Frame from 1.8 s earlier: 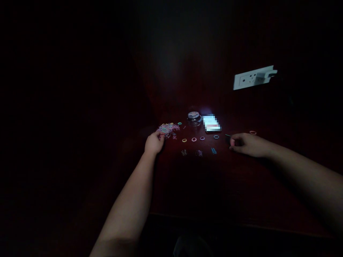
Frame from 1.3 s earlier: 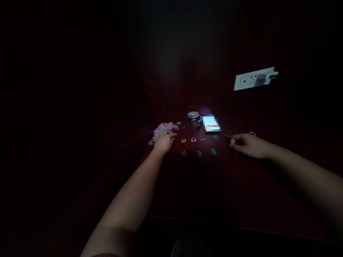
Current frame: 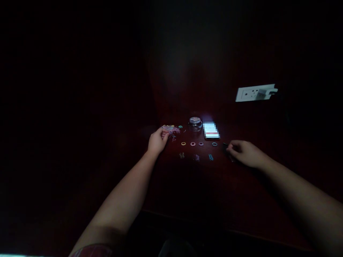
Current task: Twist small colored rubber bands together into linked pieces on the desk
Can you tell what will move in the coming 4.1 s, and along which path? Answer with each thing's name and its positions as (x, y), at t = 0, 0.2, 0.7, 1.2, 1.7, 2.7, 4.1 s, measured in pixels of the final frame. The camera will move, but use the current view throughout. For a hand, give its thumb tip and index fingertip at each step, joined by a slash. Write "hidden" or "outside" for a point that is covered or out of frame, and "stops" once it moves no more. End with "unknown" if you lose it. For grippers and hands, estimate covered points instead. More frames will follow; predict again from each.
small pink rubber band: hidden (202, 143) (218, 148) stops
left hand: (170, 134)/(170, 134) (200, 141)/(201, 140) (217, 150)/(219, 149) (219, 153)/(221, 151) (214, 151)/(216, 149) stops
right hand: (227, 150)/(230, 153) (224, 150)/(222, 148) (220, 152)/(218, 149) (221, 151)/(221, 152) (222, 150)/(222, 152) (223, 149)/(222, 151) (222, 153)/(222, 153)

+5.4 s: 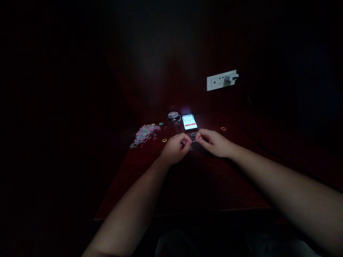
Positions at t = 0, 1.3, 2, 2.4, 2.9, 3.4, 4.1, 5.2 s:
small pink rubber band: (194, 141) (195, 143) (200, 135) (211, 142) stops
left hand: (190, 143)/(190, 144) (193, 146)/(193, 143) (189, 144)/(189, 144) (189, 144)/(189, 144) (192, 147)/(193, 145) (209, 158)/(212, 149) stops
right hand: (197, 141)/(198, 143) (195, 144)/(196, 146) (203, 136)/(205, 138) (212, 145)/(214, 145) (213, 143)/(214, 145) (212, 146)/(212, 146) stops

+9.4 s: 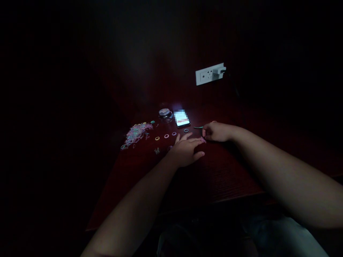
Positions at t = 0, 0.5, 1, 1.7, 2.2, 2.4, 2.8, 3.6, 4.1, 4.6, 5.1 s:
small blue rubber band: hidden hidden hidden hidden hidden hidden (144, 127) (188, 135) (187, 136) (184, 142) (184, 142)
left hand: (204, 154)/(205, 142) (204, 154)/(204, 142) (204, 154)/(205, 142) (162, 134)/(162, 132) unknown
right hand: (206, 139)/(204, 139) (205, 141)/(203, 140) (205, 137)/(203, 138) (205, 135)/(205, 134) (203, 134)/(204, 134) (201, 134)/(204, 134) (200, 132)/(204, 132) (189, 137)/(190, 139) stops

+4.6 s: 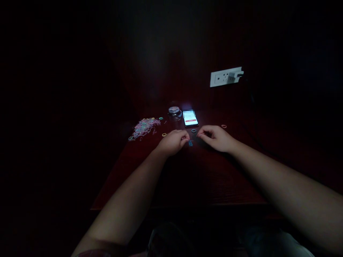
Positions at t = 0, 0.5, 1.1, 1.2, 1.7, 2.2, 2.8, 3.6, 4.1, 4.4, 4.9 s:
left hand: (186, 140)/(189, 141) (186, 139)/(189, 141) (187, 140)/(192, 140) (187, 140)/(192, 139) (187, 141)/(191, 139) (189, 142)/(190, 142) (188, 145)/(191, 142) (190, 145)/(191, 143) (189, 144)/(190, 143) (188, 145)/(189, 145) (180, 138)/(178, 133)
right hand: (199, 136)/(198, 138) (199, 136)/(198, 139) (199, 136)/(198, 138) (199, 136)/(198, 138) (197, 147)/(192, 147) (197, 150)/(192, 151) (201, 141)/(196, 140) (202, 145)/(193, 148) (202, 145)/(193, 148) (203, 143)/(193, 146) (203, 140)/(197, 142)

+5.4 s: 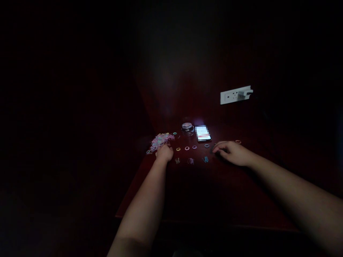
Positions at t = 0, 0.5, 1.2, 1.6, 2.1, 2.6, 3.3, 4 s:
small pale rubber band: hidden hidden hidden hidden (175, 139) (206, 148) stops
left hand: (172, 148)/(171, 146) (170, 148)/(169, 146) (171, 149)/(171, 147) (169, 145)/(169, 143) (176, 140)/(174, 140) (204, 149)/(202, 147) stops
right hand: (219, 152)/(213, 154) (219, 151)/(212, 153) (218, 151)/(212, 153) (219, 150)/(213, 152) (218, 151)/(212, 153) (210, 155)/(207, 150) (212, 149)/(210, 150) (212, 150)/(210, 152)

